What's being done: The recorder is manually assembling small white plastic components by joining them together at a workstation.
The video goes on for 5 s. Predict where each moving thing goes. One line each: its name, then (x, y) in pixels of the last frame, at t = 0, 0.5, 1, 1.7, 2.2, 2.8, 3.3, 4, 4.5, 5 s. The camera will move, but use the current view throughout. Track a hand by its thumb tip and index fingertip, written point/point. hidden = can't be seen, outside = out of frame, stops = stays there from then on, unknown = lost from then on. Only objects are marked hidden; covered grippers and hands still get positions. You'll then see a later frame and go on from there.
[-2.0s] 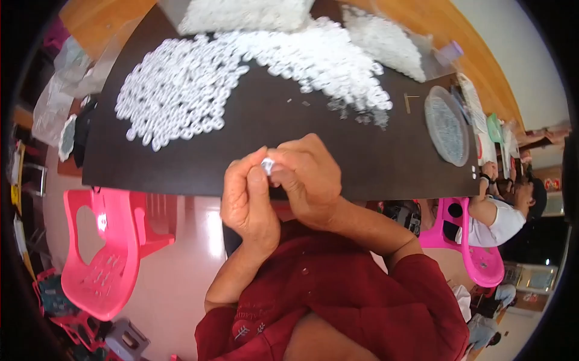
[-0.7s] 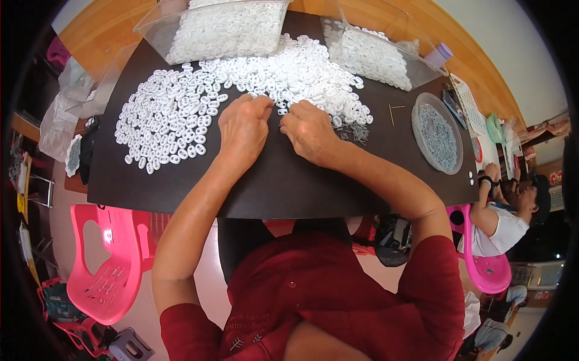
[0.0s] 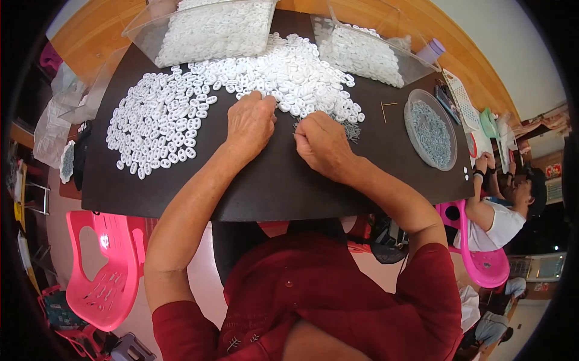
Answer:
white plastic cord lock insert: hidden hidden hidden (250, 169) (247, 175) (247, 177) (241, 172) (241, 170) (243, 164) (239, 163)
small metal spring: hidden hidden hidden (258, 169) (254, 175) (253, 177) (247, 173) hidden hidden hidden
left hand: (271, 116)/(268, 112) (270, 117)/(265, 111) (263, 121)/(263, 118) (248, 166)/(253, 165) (248, 172)/(252, 173) (249, 174)/(251, 177) (241, 169)/(247, 170) (241, 168)/(246, 169) (241, 164)/(247, 163) (238, 162)/(243, 160)
right hand: (298, 135)/(302, 135) (305, 136)/(302, 126) (304, 141)/(303, 130) (264, 171)/(260, 159) (259, 173)/(258, 163) (256, 176)/(256, 166) (252, 170)/(252, 163) (251, 164)/(250, 163) (253, 160)/(254, 160) (246, 160)/(248, 161)

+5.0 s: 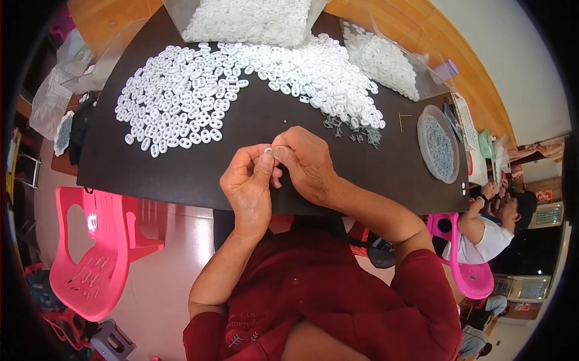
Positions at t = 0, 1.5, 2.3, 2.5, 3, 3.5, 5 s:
white plastic cord lock insert: (268, 153) (264, 156) (268, 167) stops
small metal spring: hidden (272, 152) (275, 162) (274, 163) (273, 165) (273, 166) hidden
white oval cord lock shell: hidden (291, 110) (285, 154) (283, 155) (277, 156) (275, 158) (270, 159)
left hand: (267, 151)/(273, 150) (264, 156)/(265, 149) (267, 168)/(268, 156) (268, 169)/(270, 157) (270, 170)/(271, 160) (270, 171)/(271, 160) (269, 166)/(263, 146)
right hand: (277, 150)/(279, 151) (290, 116)/(290, 108) (290, 151)/(280, 147) (289, 151)/(277, 146) (283, 153)/(275, 147) (281, 155)/(274, 150) (278, 161)/(271, 153)

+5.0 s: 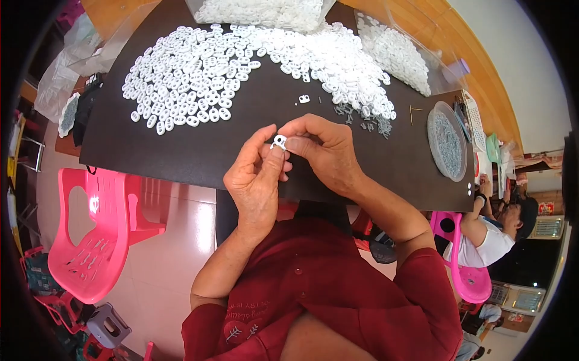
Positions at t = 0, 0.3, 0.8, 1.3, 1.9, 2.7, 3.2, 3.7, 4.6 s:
white plastic cord lock insert: (277, 148) (278, 143) (286, 147) (287, 152) (283, 156) (283, 162) (283, 169) (281, 167) hidden
white oval cord lock shell: (280, 141) (281, 137) (285, 140) (286, 145) (283, 151) (284, 156) (283, 164) (281, 163) hidden
left hand: (279, 148)/(274, 127) (278, 143)/(276, 124) (276, 145)/(281, 131) (278, 151)/(279, 136) (272, 156)/(275, 144) (267, 163)/(275, 149) (268, 168)/(276, 157) (271, 163)/(279, 156) (296, 98)/(295, 92)
right hand: (288, 143)/(282, 135) (287, 151)/(279, 131) (293, 151)/(286, 129) (291, 157)/(290, 137) (284, 160)/(288, 140) (283, 165)/(289, 145) (282, 171)/(288, 155) (283, 169)/(287, 155) (430, 43)/(433, 37)

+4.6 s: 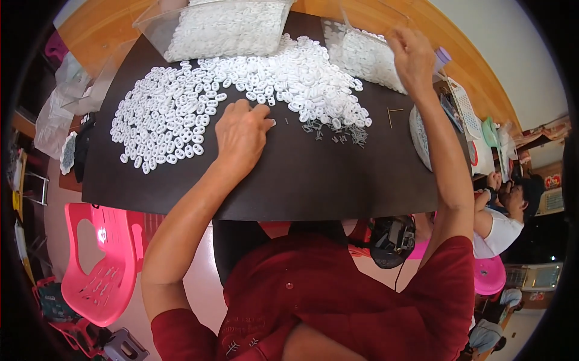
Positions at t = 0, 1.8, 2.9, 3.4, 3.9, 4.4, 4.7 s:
white plastic cord lock insert: (271, 122) (240, 170) (246, 170) (244, 172) (246, 173) (241, 173) (237, 171)
small metal spring: (287, 120) hidden (256, 168) (254, 171) hidden hidden hidden
left hand: (264, 123)/(262, 116) (244, 168)/(245, 164) (249, 167)/(253, 164) (247, 169)/(253, 168) (251, 173)/(255, 172) (248, 172)/(251, 167) (243, 171)/(246, 165)
right hand: (394, 37)/(396, 31) (285, 122)/(290, 123) (261, 170)/(262, 161) (260, 171)/(261, 161) (257, 172)/(260, 161) (256, 167)/(256, 156) (254, 168)/(252, 159)

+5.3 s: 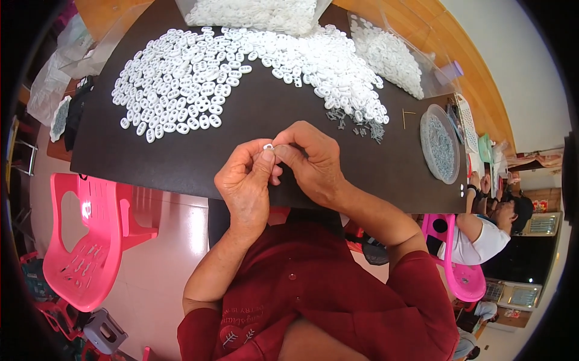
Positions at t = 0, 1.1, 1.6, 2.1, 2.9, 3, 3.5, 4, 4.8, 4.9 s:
white plastic cord lock insert: (268, 148) (265, 147) (263, 146) (272, 145) (268, 154) (271, 156) (272, 157) (273, 155) (275, 159) (277, 160)
white oval cord lock shell: (289, 79) (282, 88) (288, 120) (289, 140) (288, 143) (286, 144) (281, 147) (275, 148) (278, 151) (279, 153)
right hand: (280, 146)/(280, 146) (286, 92)/(288, 88) (289, 122)/(287, 114) (295, 136)/(286, 137) (291, 140)/(284, 135) (291, 140)/(284, 134) (287, 144)/(280, 138) (284, 148)/(278, 141) (284, 164)/(280, 143) (284, 166)/(280, 145)

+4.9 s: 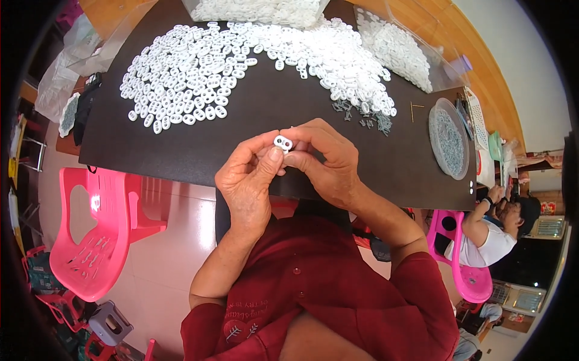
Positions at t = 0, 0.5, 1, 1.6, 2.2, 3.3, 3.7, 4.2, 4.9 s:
white plastic cord lock insert: (280, 150) (278, 152) (279, 154) (278, 155) (281, 162) hidden hidden hidden hidden
white oval cord lock shell: (283, 143) (278, 145) (278, 146) (277, 147) (281, 157) hidden hidden hidden hidden
white plastic cord lock insert: (303, 74) (303, 74) (303, 74) (303, 74) (303, 74) (303, 74) (305, 75) (301, 98) (293, 104)
left hand: (278, 147)/(276, 132) (277, 153)/(272, 135) (274, 153)/(272, 137) (268, 152)/(267, 141) (270, 160)/(274, 151) (270, 127)/(268, 115) (273, 127)/(273, 116) (273, 128)/(275, 118) (279, 125)/(276, 114)
right hand: (288, 156)/(284, 134) (287, 159)/(281, 133) (283, 158)/(283, 135) (277, 164)/(281, 138) (281, 165)/(287, 145) (404, 39)/(403, 32) (312, 75)/(310, 75) (302, 98)/(302, 95) (302, 104)/(295, 99)

